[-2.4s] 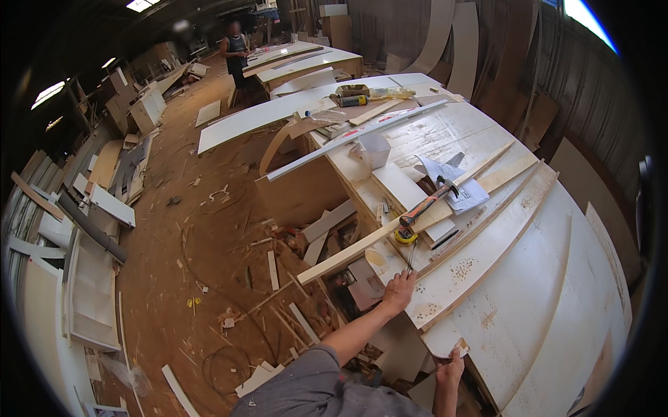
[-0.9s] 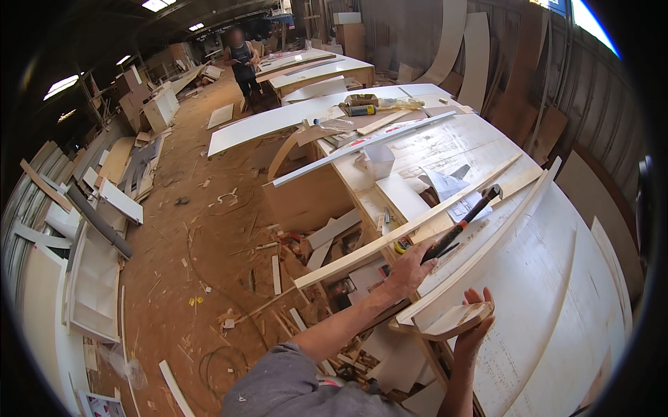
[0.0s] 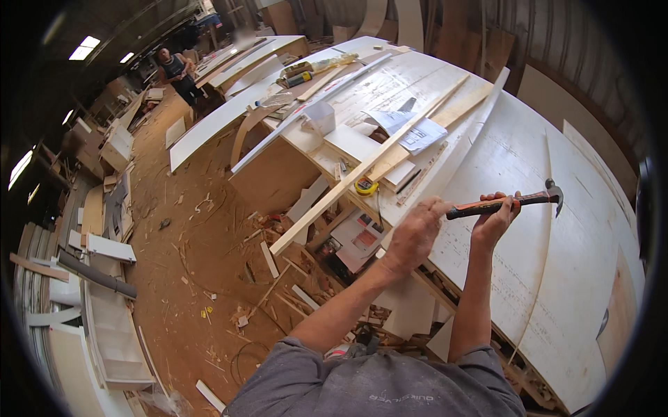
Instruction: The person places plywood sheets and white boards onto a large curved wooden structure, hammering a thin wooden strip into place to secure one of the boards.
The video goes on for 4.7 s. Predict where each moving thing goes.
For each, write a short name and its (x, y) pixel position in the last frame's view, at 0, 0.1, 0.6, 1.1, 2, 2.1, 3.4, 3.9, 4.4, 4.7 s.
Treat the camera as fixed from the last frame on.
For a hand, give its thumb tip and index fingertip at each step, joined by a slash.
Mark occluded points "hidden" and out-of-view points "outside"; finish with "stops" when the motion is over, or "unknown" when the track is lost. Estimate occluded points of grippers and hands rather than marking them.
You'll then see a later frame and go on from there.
claw hammer with orange and black handle: (506, 204) (498, 223) (418, 247) (417, 237) (443, 250) (467, 232) (461, 176) (485, 224) (509, 263) (491, 254)
long white fence board with wooden rails: (451, 167) (444, 167) (464, 165) (442, 152) (459, 159) (475, 174) (448, 161) (442, 200) (457, 206) (456, 206)
left hand: (434, 223)/(444, 202) (409, 207)/(416, 187) (396, 202)/(402, 182) (386, 195)/(389, 175) (375, 236)/(373, 202) (350, 269)/(348, 234) (315, 283)/(306, 255) (435, 304)/(444, 277) (444, 324)/(463, 307) (444, 323)/(458, 304)
right hand: (506, 196)/(510, 190) (508, 213)/(505, 208) (433, 238)/(419, 236) (429, 230)/(417, 230) (442, 238)/(438, 238) (470, 219)/(466, 218) (459, 176)/(454, 179) (488, 229)/(480, 231) (510, 270)/(502, 269) (492, 261)/(487, 264)

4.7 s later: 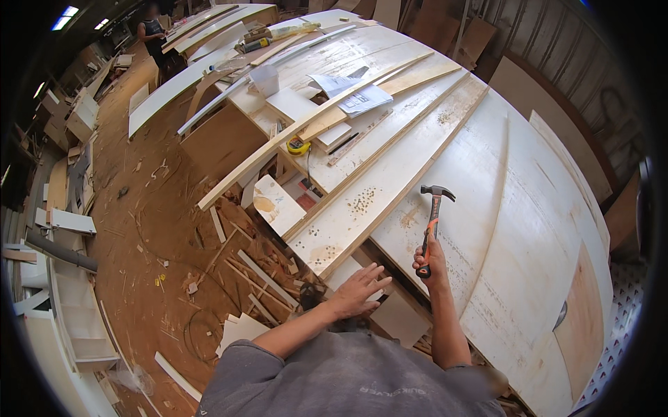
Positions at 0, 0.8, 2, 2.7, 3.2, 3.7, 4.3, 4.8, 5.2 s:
claw hammer with orange and black handle: (431, 227) (425, 224) (417, 185) (400, 208) (390, 190) (353, 163) stops
long white fence board with wooden rails: (395, 172) (400, 168) (377, 151) (393, 142) (385, 141) (389, 135) stops
thin wooden strip: (496, 214) (496, 214) (496, 214) (496, 214) (496, 214) (496, 214) (497, 233) (418, 187) (404, 167)
left hand: (374, 295)/(389, 275) (330, 164)/(323, 164) (272, 188)/(282, 188) (279, 182)/(279, 193) (278, 180)/(274, 197) (277, 179)/(274, 193) (274, 235)/(274, 239) (314, 271)/(314, 262) (312, 243)/(310, 238)
right hand: (432, 235)/(427, 238) (423, 228)/(417, 227) (416, 186)/(410, 188) (391, 213)/(388, 215) (370, 199)/(383, 199) (337, 183)/(352, 176) (457, 307)/(461, 305) (349, 244)/(363, 243) (335, 234)/(345, 228)

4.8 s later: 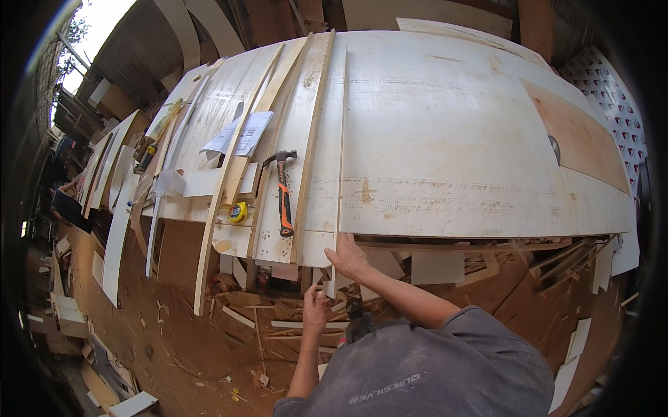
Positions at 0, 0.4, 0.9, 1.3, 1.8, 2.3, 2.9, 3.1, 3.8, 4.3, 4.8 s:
thin wooden strip: (341, 162) (319, 156) (345, 102) hidden hidden hidden hidden hidden hidden hidden hidden
rectangular white panel: hidden hidden (559, 389) (559, 389) (559, 389) (559, 389) (559, 389) (559, 389) (559, 389) (558, 386) (570, 378)
left hand: (321, 290)/(318, 283) (302, 271)/(300, 268) (335, 267)/(323, 263) (449, 290)/(438, 286) (538, 299)/(533, 297) (583, 313)/(580, 313) (583, 337)/(584, 338) (584, 345)/(584, 344) (586, 357)/(583, 357) (563, 372)/(560, 372) (567, 371)/(564, 369)
right hand: (329, 249)/(340, 238) (313, 250)/(318, 239) (471, 330)/(473, 328) (485, 393)/(482, 395) (492, 388)/(487, 387) (537, 393)/(533, 392) (547, 413)/(544, 414) (570, 406)/(568, 406) (560, 396)/(557, 395) (548, 400)/(544, 396) (554, 395)/(549, 395)

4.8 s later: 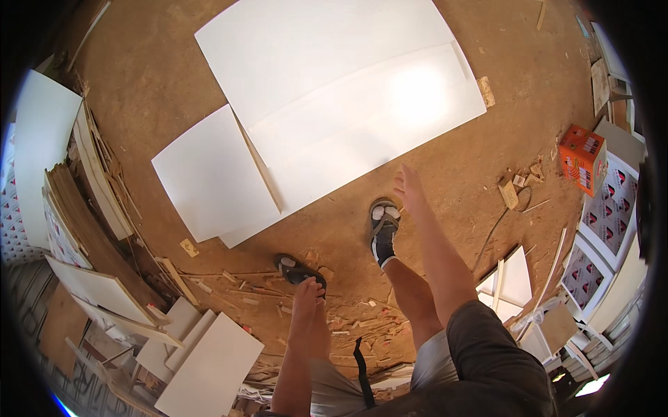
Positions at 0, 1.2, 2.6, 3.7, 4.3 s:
long white board: (324, 172) (312, 222) outside outside outside
left hand: (312, 282)/(313, 277) (268, 334)/(278, 326) outside outside outside
right hand: (402, 158)/(403, 163) (421, 211)/(416, 222) unknown

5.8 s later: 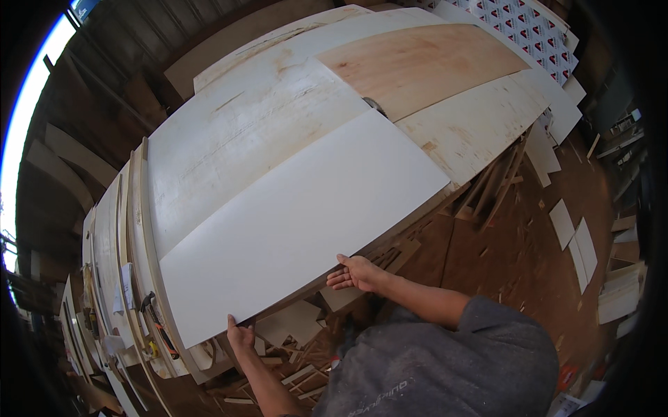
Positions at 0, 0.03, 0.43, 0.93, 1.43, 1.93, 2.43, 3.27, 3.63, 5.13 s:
long white fence board with wooden rails: (144, 266) (144, 266) (144, 266) (144, 266) (147, 269) (149, 266) (150, 266) (141, 239) (135, 237) (166, 284)
thin wooden strip: (153, 266) (153, 266) (153, 266) (153, 266) (153, 266) (150, 257) (152, 258) (147, 241) (145, 236) (160, 295)
long white board: (303, 219) (304, 219) (293, 208) (260, 221) (270, 211) (270, 218) (274, 222) (269, 226) (273, 212) (228, 224)
left hand: (228, 314)/(234, 309) (228, 311)/(233, 306) (222, 290)/(229, 288) (201, 299)/(208, 301) (164, 295)/(157, 293) (165, 285)/(160, 285) (166, 284)/(162, 284) (164, 285)/(160, 285) (162, 286)/(157, 285) (182, 379)/(188, 380)
right hand: (340, 254)/(334, 268) (339, 251)/(333, 265) (328, 231)/(325, 240) (332, 223)/(333, 231) (345, 214)/(349, 227) (346, 221)/(346, 230) (353, 222)/(353, 229) (336, 227)/(336, 235) (330, 220)/(331, 227) (249, 271)/(238, 259)

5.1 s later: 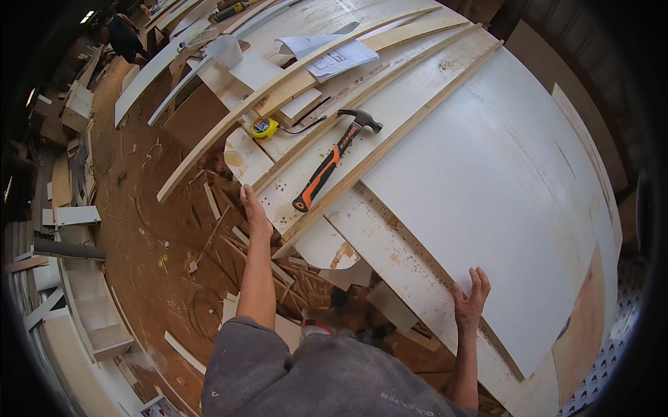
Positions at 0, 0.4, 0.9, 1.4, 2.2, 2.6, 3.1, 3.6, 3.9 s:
claw hammer with orange and black handle: (334, 158) (334, 158) (334, 158) (341, 160) (423, 230) (374, 177) (356, 180) (416, 151) (464, 99)
long white fence board with wooden rails: (381, 127) (374, 129) (381, 122) (369, 117) (371, 129) (377, 133) (371, 125) (392, 109) (404, 95)
long white board: (480, 214) (487, 215) (495, 221) stops
left hand: (244, 187)/(241, 186) (253, 184)/(245, 185) (253, 185)/(249, 186) (261, 182)/(250, 187) (235, 170)/(251, 163) (236, 174)/(252, 166) (234, 174)/(250, 164) (285, 172)/(275, 157) (379, 166)/(368, 147)
right hand: (460, 288)/(472, 273) (449, 275)/(461, 255) (437, 248)/(448, 229) (340, 148)/(347, 146) (411, 272)/(428, 249) (383, 226)/(390, 195) (374, 219)/(381, 189) (415, 187)/(427, 169) (462, 119)/(470, 108)

